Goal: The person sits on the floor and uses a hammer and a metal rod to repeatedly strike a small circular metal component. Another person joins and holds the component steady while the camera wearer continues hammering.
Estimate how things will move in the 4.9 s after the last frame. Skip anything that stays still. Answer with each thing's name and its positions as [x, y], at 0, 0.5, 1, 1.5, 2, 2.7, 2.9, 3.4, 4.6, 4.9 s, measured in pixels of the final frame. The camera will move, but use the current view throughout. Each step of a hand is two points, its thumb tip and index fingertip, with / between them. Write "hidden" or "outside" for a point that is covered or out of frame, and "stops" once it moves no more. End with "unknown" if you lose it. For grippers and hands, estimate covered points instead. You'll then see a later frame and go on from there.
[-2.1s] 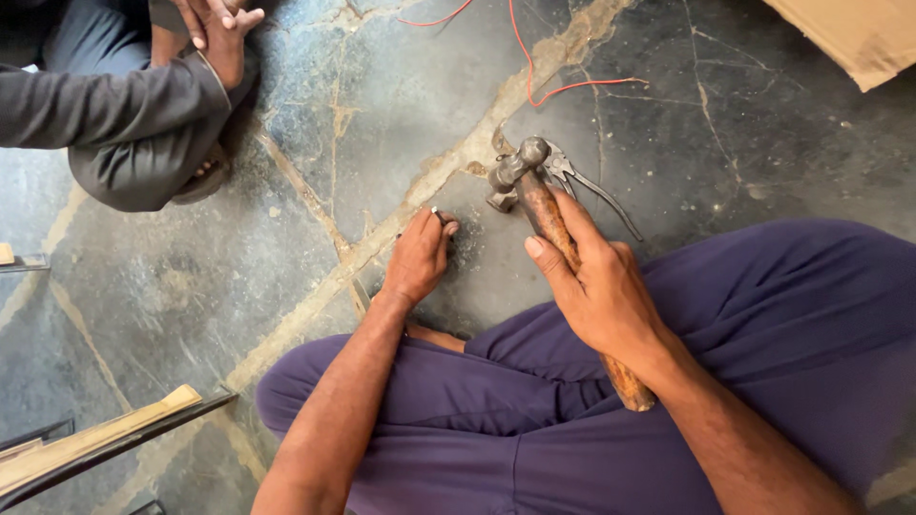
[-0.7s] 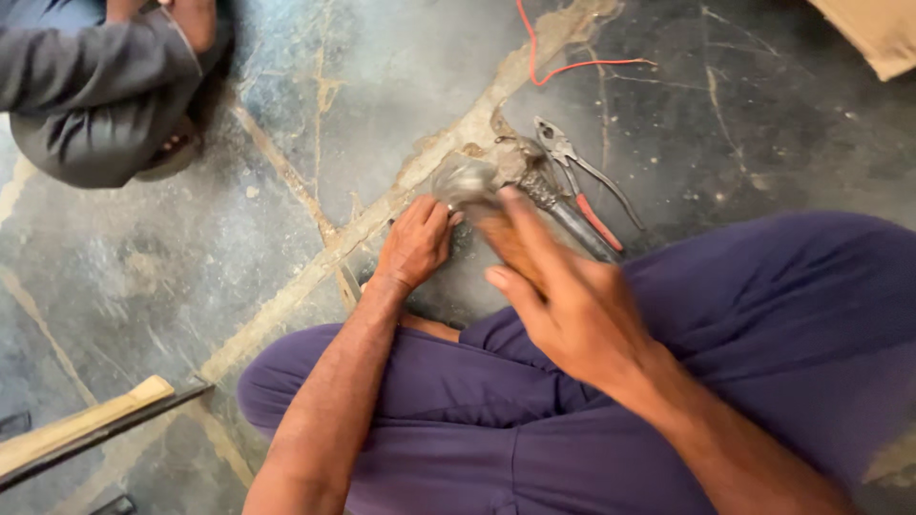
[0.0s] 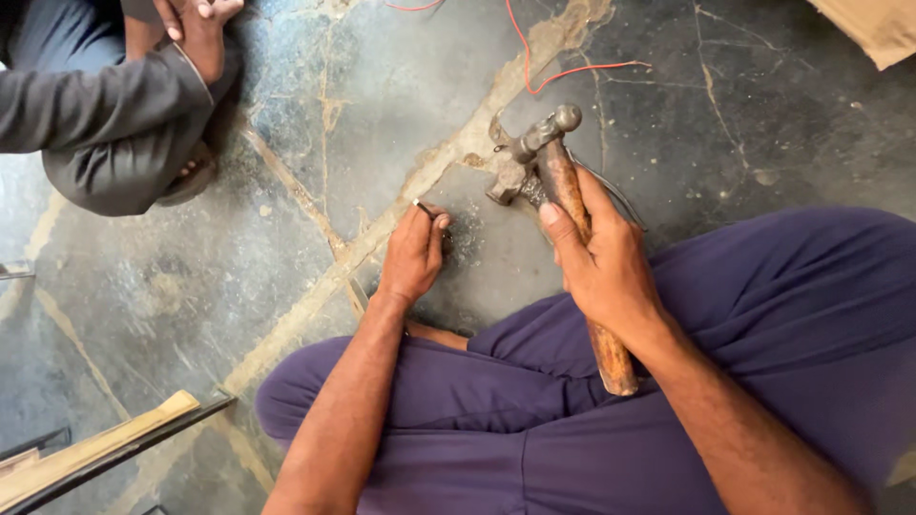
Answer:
wooden-handled ball-peen hammer: [577, 229] [555, 240] [537, 255] [610, 236] [580, 212] [559, 230] [559, 227] [558, 243] [545, 236] [575, 221]
thin metal rod: [425, 210] [454, 232] [448, 223] [460, 224] [445, 221] [433, 195] [436, 213] [450, 202] [449, 198] [436, 192]
left hand: [446, 220]/[444, 216] [464, 246]/[453, 241] [463, 242]/[451, 239] [468, 243]/[457, 239] [461, 239]/[448, 236] [451, 207]/[446, 202] [453, 210]/[448, 202] [462, 214]/[448, 211] [456, 214]/[447, 204] [443, 202]/[443, 192]
right hand: [548, 209]/[557, 166] [529, 224]/[546, 173] [506, 257]/[521, 194] [535, 269]/[567, 186] [539, 215]/[553, 164] [539, 209]/[542, 183] [538, 214]/[544, 186] [529, 227]/[537, 185] [503, 236]/[519, 181] [541, 201]/[548, 164]

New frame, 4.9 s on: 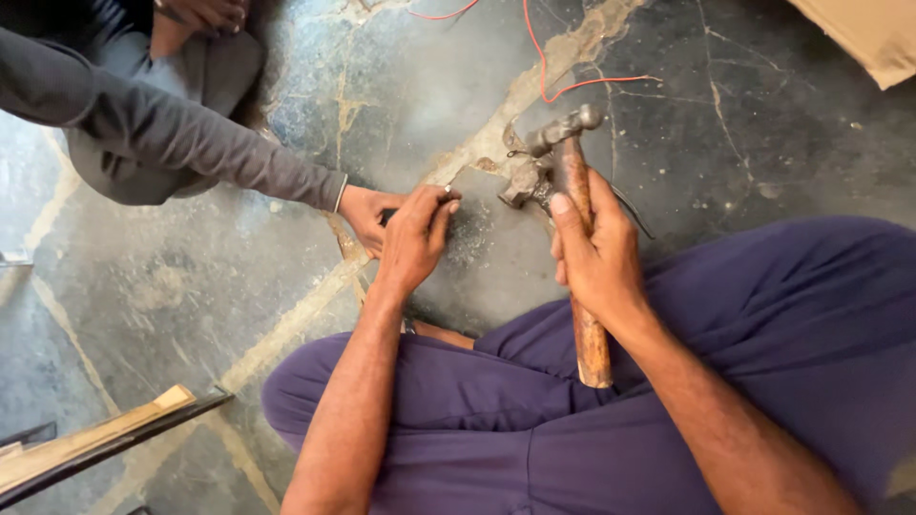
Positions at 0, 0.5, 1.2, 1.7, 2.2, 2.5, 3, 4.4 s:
wooden-handled ball-peen hammer: [580, 226] [577, 209] [625, 174] [641, 155] stops
thin metal rod: [447, 193] [449, 191] [463, 177] [474, 177] [499, 193] [500, 195] [504, 201] [500, 221]
cylindrical metal component: [392, 217] [392, 217] hidden hidden hidden hidden [467, 229] [480, 236]
left hand: [453, 203]/[453, 193] [454, 204]/[451, 198] [470, 202]/[465, 193] [483, 194]/[477, 190] [497, 213]/[492, 203] [488, 231]/[489, 215] [477, 247]/[464, 206] [495, 259]/[472, 196]
right hand: [554, 201]/[559, 166] [548, 184]/[567, 136] [543, 245]/[551, 175] [514, 258]/[523, 174] [522, 240]/[536, 135] [484, 230]/[488, 189] [522, 195]/[516, 181] [483, 225]/[487, 211]

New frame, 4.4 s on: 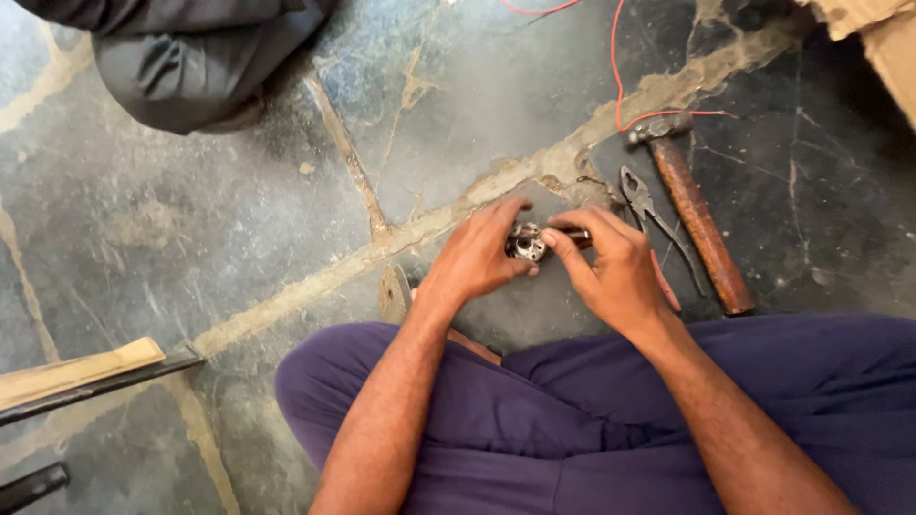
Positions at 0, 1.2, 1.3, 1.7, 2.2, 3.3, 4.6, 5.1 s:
wooden-handled ball-peen hammer: [693, 212] [700, 200] [697, 193] [730, 187] [613, 298] [598, 308] [702, 267] [670, 269]
thin metal rod: [567, 236] [521, 209] [515, 207] [527, 228] [524, 229] [520, 227] [490, 177] [527, 193]
left hand: [533, 270]/[528, 201] [535, 219]/[540, 210] [529, 220]/[534, 209] [523, 235]/[531, 217] [515, 235]/[524, 219] [506, 231]/[523, 214] [518, 231]/[497, 210] [538, 262]/[516, 222]
right hand: [550, 235]/[555, 222] [667, 197]/[713, 172] [667, 196]/[707, 175] [718, 154]/[721, 139] [594, 296]/[622, 235] [590, 312]/[607, 258] [721, 222]/[693, 211] [683, 226]/[662, 221]

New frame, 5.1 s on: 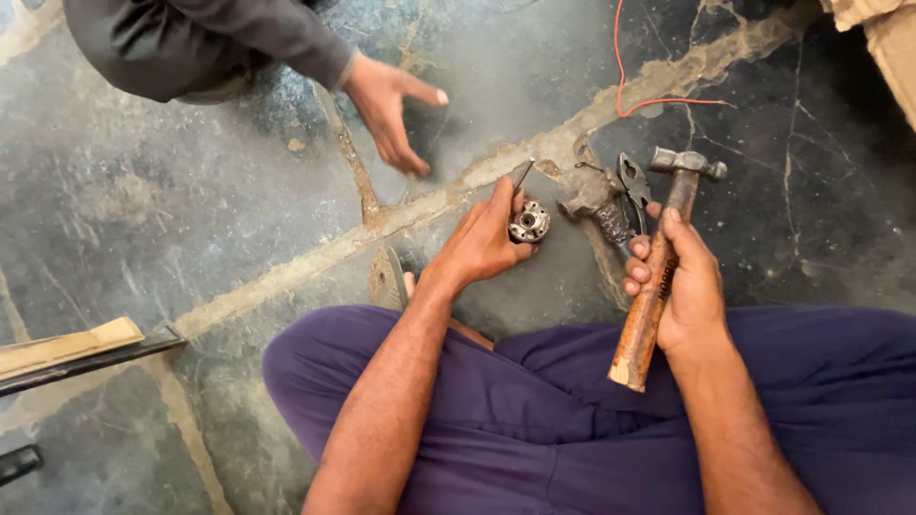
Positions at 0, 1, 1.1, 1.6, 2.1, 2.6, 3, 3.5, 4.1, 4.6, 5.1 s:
wooden-handled ball-peen hammer: [661, 257] [667, 260] [667, 260] [644, 271] [661, 267] [667, 260] [667, 258] [658, 257] [640, 256] [641, 256] [665, 236]
thin metal rod: [521, 179] [526, 185] [529, 168] [493, 131] [502, 124] [490, 156] [494, 158] [485, 154] [466, 138] [556, 188] [548, 189]
cylindrical metal component: [528, 223] outside outside outside outside outside outside outside outside hidden hidden
left hand: [529, 249]/[509, 207] [535, 172]/[543, 175] [536, 168]/[547, 156] [480, 122]/[493, 108] [481, 108]/[486, 88] [470, 145]/[478, 134] [473, 142]/[480, 129] [463, 146]/[470, 134] [472, 145]/[472, 127] [549, 194]/[559, 177] [545, 200]/[554, 184]
right hand: [675, 215]/[653, 210] [681, 217]/[667, 222] [681, 218]/[667, 222] [669, 223]/[643, 221] [684, 208]/[660, 220] [692, 203]/[668, 216] [695, 200]/[671, 213] [684, 203]/[658, 213] [669, 207]/[639, 216] [668, 205]/[644, 214] [658, 214]/[661, 186]

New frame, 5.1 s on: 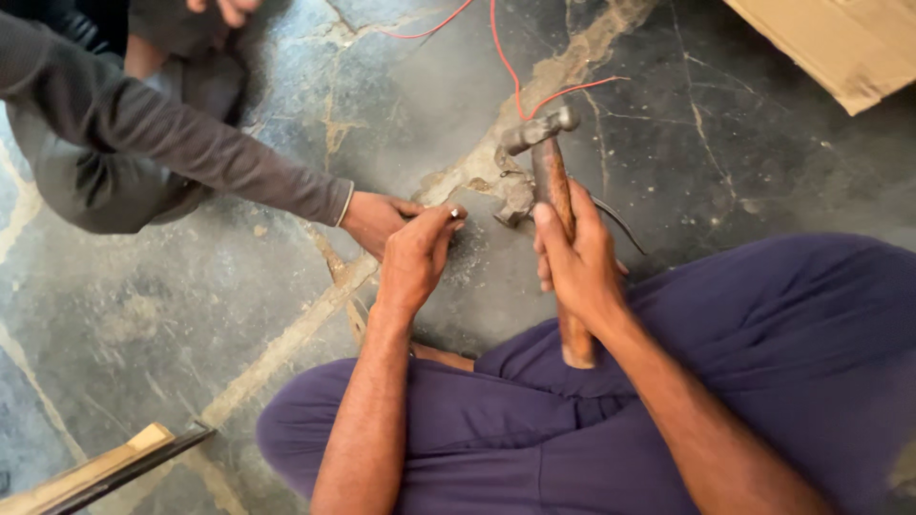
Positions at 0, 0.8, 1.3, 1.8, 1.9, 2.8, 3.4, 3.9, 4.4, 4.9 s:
wooden-handled ball-peen hammer: [560, 226] [514, 268] [556, 231] [539, 244] [535, 245] hidden [501, 261] [519, 267] [525, 248] [533, 253]
right hand: [539, 210]/[544, 182] [503, 277]/[511, 213] [539, 252]/[559, 195] [520, 254]/[536, 194] [517, 255]/[533, 193] unknown

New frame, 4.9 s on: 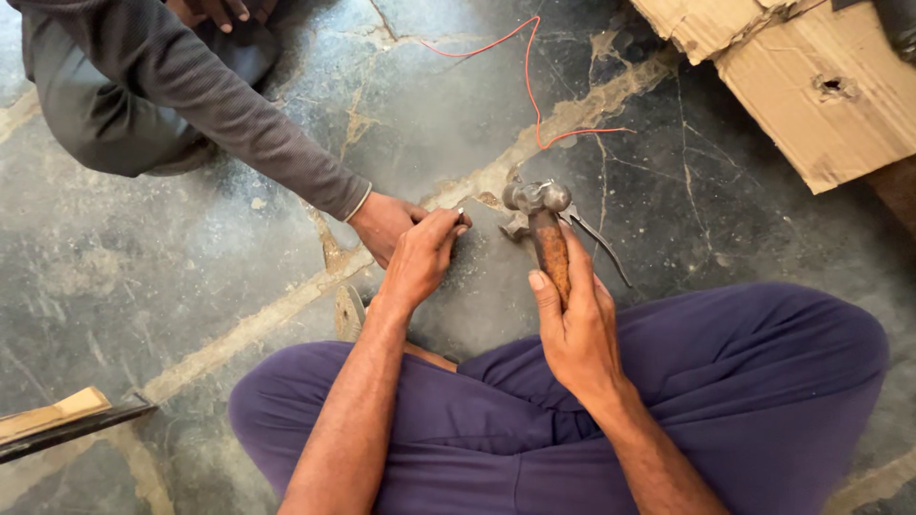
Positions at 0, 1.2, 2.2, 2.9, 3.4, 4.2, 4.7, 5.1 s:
wooden-handled ball-peen hammer: [554, 269] [545, 267] [521, 284] [506, 268] [502, 269] [502, 271] [501, 272] [523, 268]
left hand: [459, 229]/[463, 222] [455, 233]/[462, 222] [452, 242]/[461, 225] [453, 241]/[457, 229] [448, 235]/[454, 223] [444, 242]/[453, 227] [447, 235]/[451, 227] [444, 243]/[450, 232]
right hand: [537, 274]/[565, 225] [528, 277]/[551, 228] [497, 275]/[520, 229] [488, 277]/[508, 230] [491, 275]/[502, 227] [484, 273]/[504, 229] [483, 271]/[504, 228] [505, 274]/[524, 235]

